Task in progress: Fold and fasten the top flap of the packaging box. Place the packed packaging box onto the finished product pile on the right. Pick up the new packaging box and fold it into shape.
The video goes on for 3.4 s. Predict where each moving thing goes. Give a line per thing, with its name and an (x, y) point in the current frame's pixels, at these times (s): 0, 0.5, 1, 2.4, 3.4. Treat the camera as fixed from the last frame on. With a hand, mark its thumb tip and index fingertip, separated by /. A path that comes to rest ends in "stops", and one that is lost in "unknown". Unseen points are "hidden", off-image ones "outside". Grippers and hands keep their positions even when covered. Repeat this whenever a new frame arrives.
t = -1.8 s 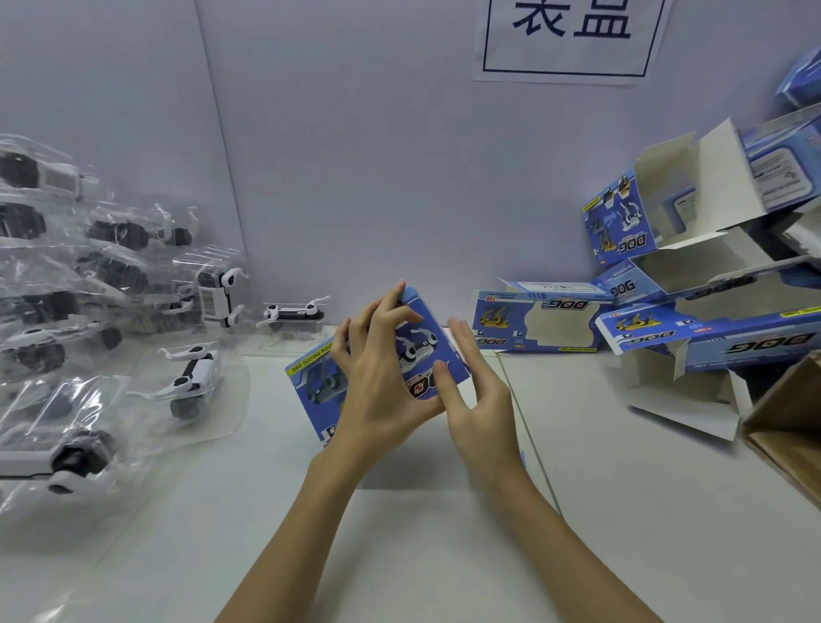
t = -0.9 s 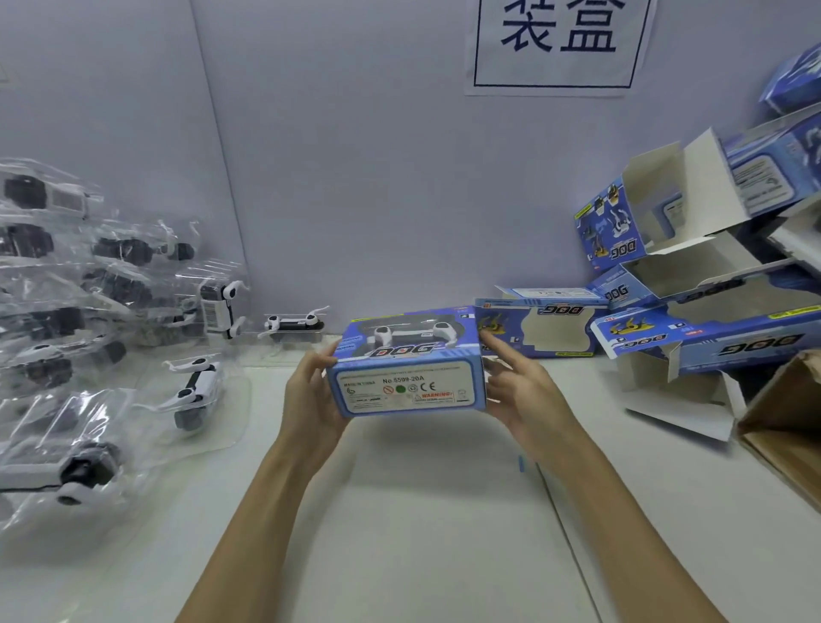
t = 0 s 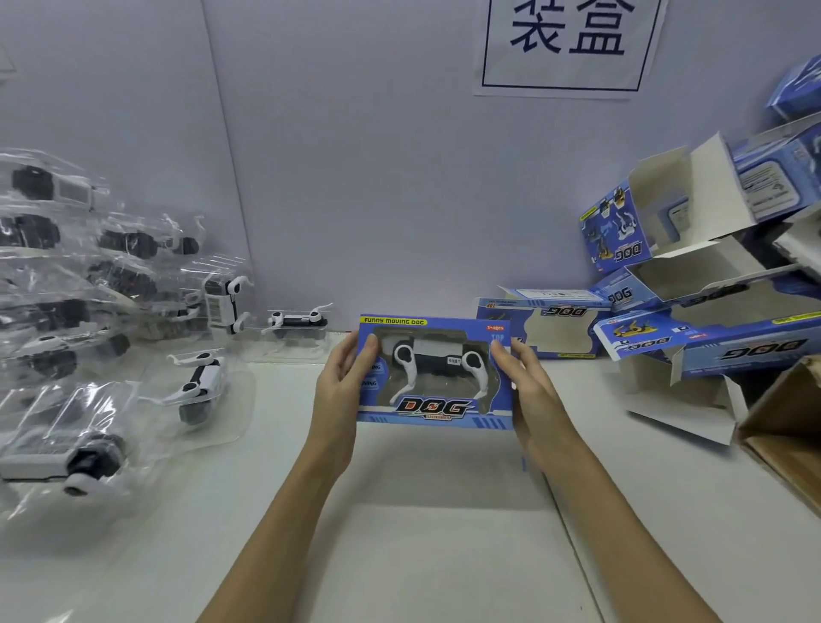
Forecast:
blue DOG box with toy inside: (434, 372) (436, 380) (477, 310) hidden hidden
blue DOG packaging box: (541, 325) (541, 325) (541, 325) (457, 312) (448, 376)
left hand: (377, 343)/(380, 331) (385, 355)/(396, 358) (315, 338)/(357, 333) (427, 392)/(396, 352) (434, 369)/(411, 330)
right hand: (484, 346)/(487, 338) (493, 354)/(478, 381) (526, 333)/(515, 328) (476, 292)/(477, 282) (456, 343)/(482, 306)

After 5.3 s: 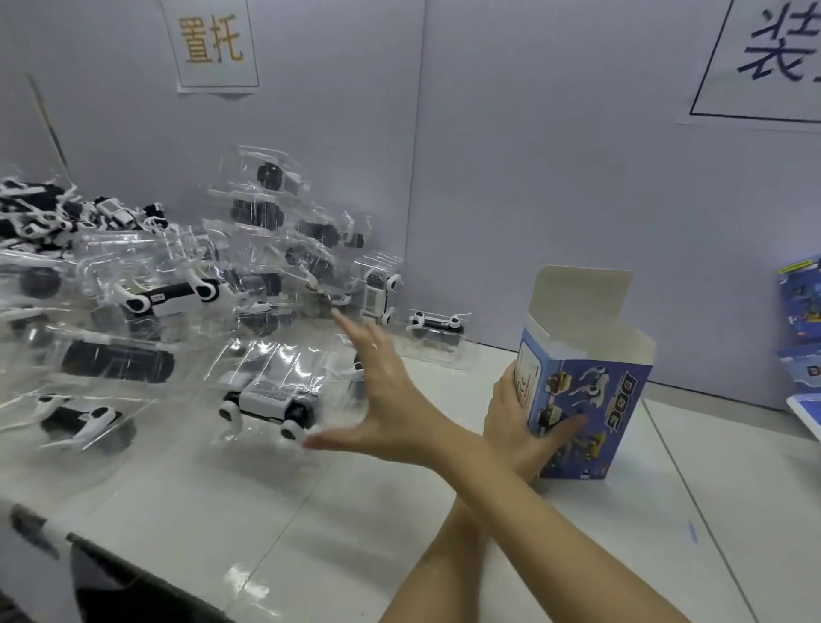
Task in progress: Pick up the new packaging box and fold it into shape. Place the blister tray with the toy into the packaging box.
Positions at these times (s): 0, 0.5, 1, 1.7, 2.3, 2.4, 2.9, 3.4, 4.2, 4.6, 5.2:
blue DOG packaging box: hidden hidden (494, 370) (501, 363) (543, 368) (542, 374) (561, 375) (554, 384) (635, 450) (635, 457) (632, 459)
clear blister tray with robot dog toy: (272, 396) (283, 384) (521, 247) (614, 369) (629, 413) (633, 417) (621, 431) (569, 390) (597, 372) (599, 381) (604, 383)
right hand: (303, 441)/(331, 314) (309, 418)/(332, 342) (562, 302)/(629, 223) (673, 396)/(655, 368) (695, 423)/(650, 406) (699, 425)/(659, 410) (670, 403)/(644, 396) (605, 404)/(587, 383) (667, 384)/(666, 368) (690, 379)/(666, 382) (688, 387)/(713, 349)

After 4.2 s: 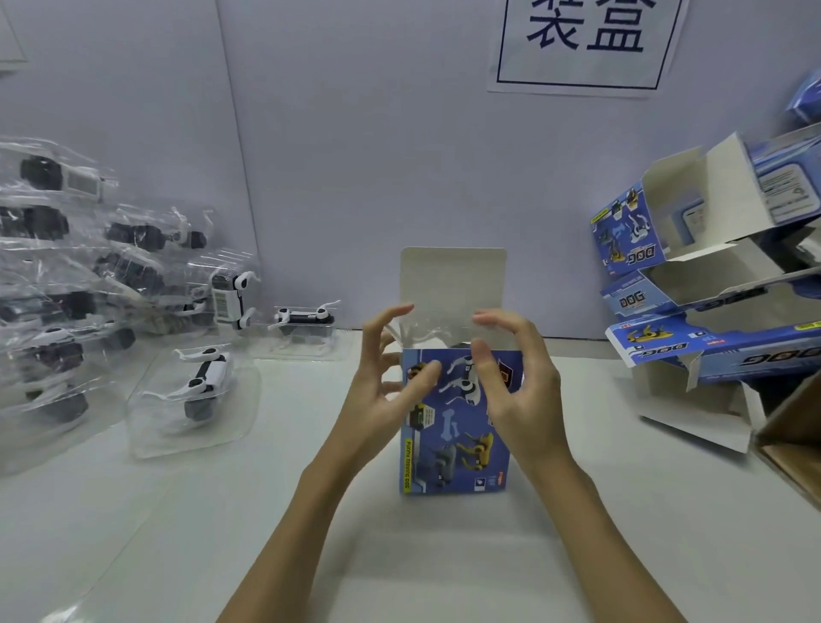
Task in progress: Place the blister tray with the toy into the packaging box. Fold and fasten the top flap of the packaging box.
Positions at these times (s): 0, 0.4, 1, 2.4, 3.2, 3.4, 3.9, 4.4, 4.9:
blue DOG packaging box: (454, 411) (456, 417) (455, 419) (444, 404) (403, 385) (397, 386) stops
left hand: (439, 364)/(410, 307) (454, 363)/(443, 323) (439, 345)/(442, 349) (414, 344)/(397, 315) (478, 429)/(441, 312) (467, 429)/(436, 316) (469, 433)/(441, 322) (472, 434)/(463, 354) (471, 427)/(456, 346)
right hand: (476, 341)/(476, 326) (494, 333)/(480, 339) (499, 340)/(517, 300) (498, 339)/(495, 332) (463, 356)/(479, 314) (460, 362)/(468, 313) (469, 364)/(472, 322) (468, 364)/(467, 320) (459, 359)/(459, 311)

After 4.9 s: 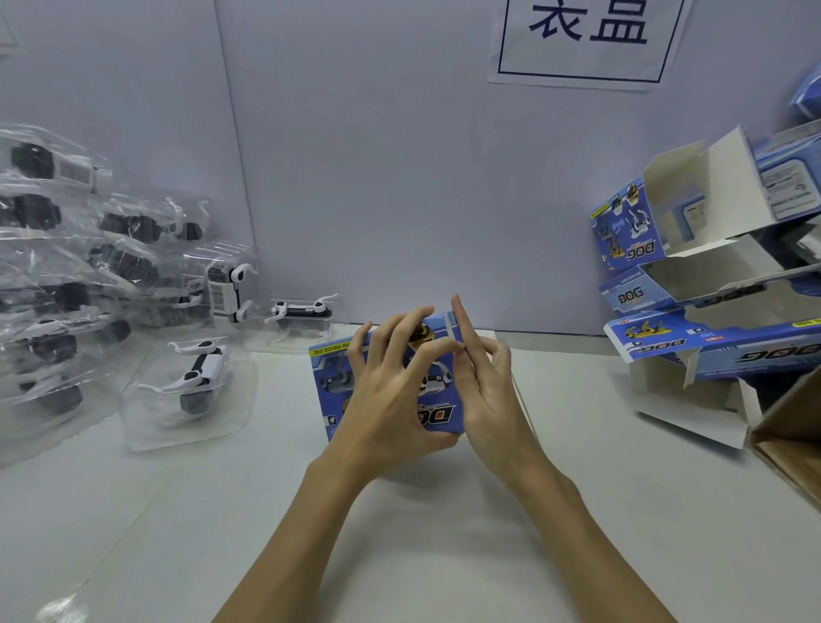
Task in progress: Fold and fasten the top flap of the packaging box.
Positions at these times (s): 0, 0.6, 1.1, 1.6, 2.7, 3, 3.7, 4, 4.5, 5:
blue DOG packaging box: (389, 380) (382, 365) (384, 366) (380, 360) (371, 365) (375, 362) (388, 355) (402, 381) (463, 360) (430, 348)
clear blister tray with robot dog toy: hidden hidden hidden hidden hidden hidden hidden hidden (460, 354) (431, 341)
left hand: (468, 421)/(453, 340) (457, 404)/(439, 325) (455, 391)/(438, 319) (453, 398)/(437, 330) (436, 386)/(433, 327) (445, 382)/(431, 323) (456, 385)/(413, 304) (355, 314)/(384, 318) (404, 337)/(403, 348) (387, 336)/(388, 329)
right hand: (456, 353)/(457, 304) (447, 360)/(451, 317) (421, 380)/(453, 318) (452, 359)/(451, 316) (420, 380)/(444, 316) (431, 374)/(443, 317) (475, 345)/(462, 316) (452, 357)/(433, 351) (476, 351)/(506, 334) (491, 349)/(479, 350)

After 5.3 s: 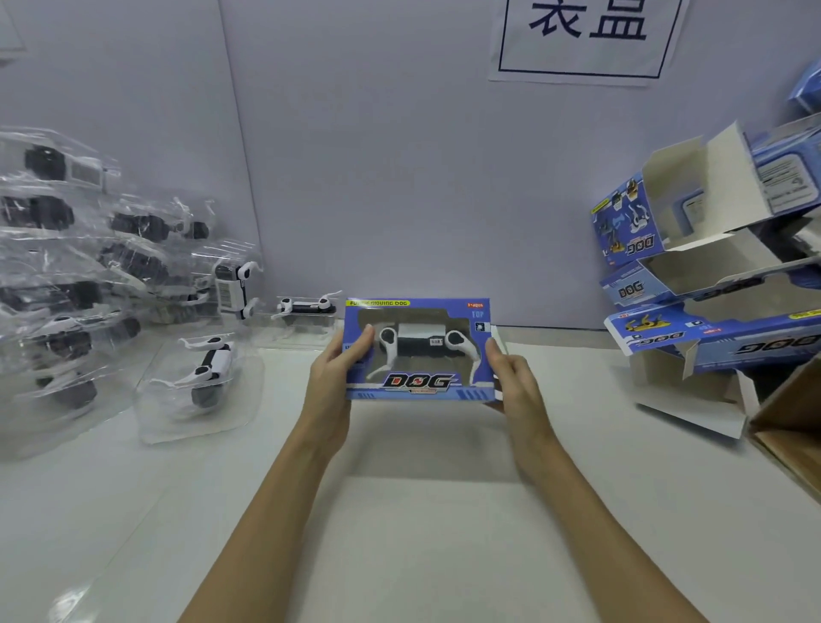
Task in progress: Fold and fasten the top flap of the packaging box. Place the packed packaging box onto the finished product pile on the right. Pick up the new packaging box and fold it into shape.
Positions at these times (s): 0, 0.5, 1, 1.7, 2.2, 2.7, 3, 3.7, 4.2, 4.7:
blue DOG packaging box: (419, 349) (431, 355) (425, 373) hidden hidden hidden hidden hidden hidden hidden
clear blister tray with robot dog toy: (421, 346) (431, 377) (426, 367) hidden hidden hidden hidden hidden hidden hidden
blue DOG packaging box: (667, 202) (667, 202) (667, 202) (667, 202) (660, 204) (481, 380) (463, 384) (471, 403) stops
left hand: (377, 334)/(381, 325) (373, 354)/(388, 329) (351, 326)/(375, 328) (354, 332)/(397, 356) (366, 334)/(407, 362) (425, 340)/(414, 306) (433, 343)/(396, 282) (444, 343)/(448, 327) (459, 357)/(446, 324) (450, 351)/(413, 308)
right hand: (481, 340)/(482, 357) (462, 371)/(487, 318) (480, 375)/(477, 377) (709, 308)/(770, 294) (656, 252)/(649, 249) (541, 325)/(532, 330) (505, 336)/(523, 291) (493, 348)/(503, 320) (525, 333)/(511, 328) (534, 329)/(547, 311)

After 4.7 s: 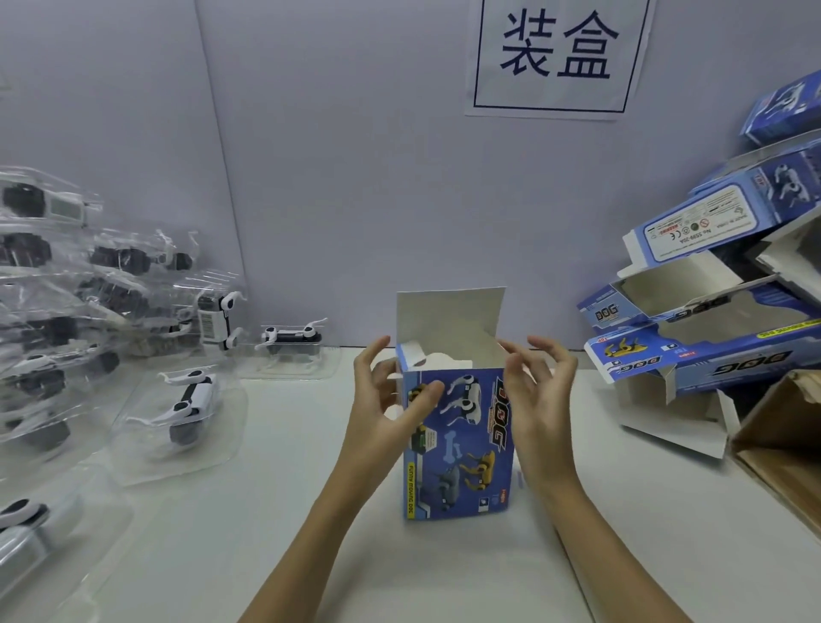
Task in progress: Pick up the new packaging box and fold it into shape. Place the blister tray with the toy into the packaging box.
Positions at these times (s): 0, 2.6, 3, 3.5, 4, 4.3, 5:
blue DOG packaging box: (455, 434) (360, 379) (343, 386) (373, 381) (363, 355) (366, 366) (375, 376)
clear blister tray with robot dog toy: (187, 409) (297, 194) (465, 345) (439, 418) (449, 410) (443, 417) (435, 425)
left hand: (431, 381)/(394, 337) (397, 388)/(342, 327) (341, 399)/(322, 322) (427, 353)/(383, 355) (326, 358)/(326, 337) (339, 363)/(343, 345) (335, 371)/(350, 354)
right hand: (513, 356)/(525, 338) (328, 263)/(344, 222) (446, 384)/(462, 351) (430, 406)/(432, 410) (479, 399)/(474, 384) (492, 406)/(457, 375) (478, 420)/(441, 383)

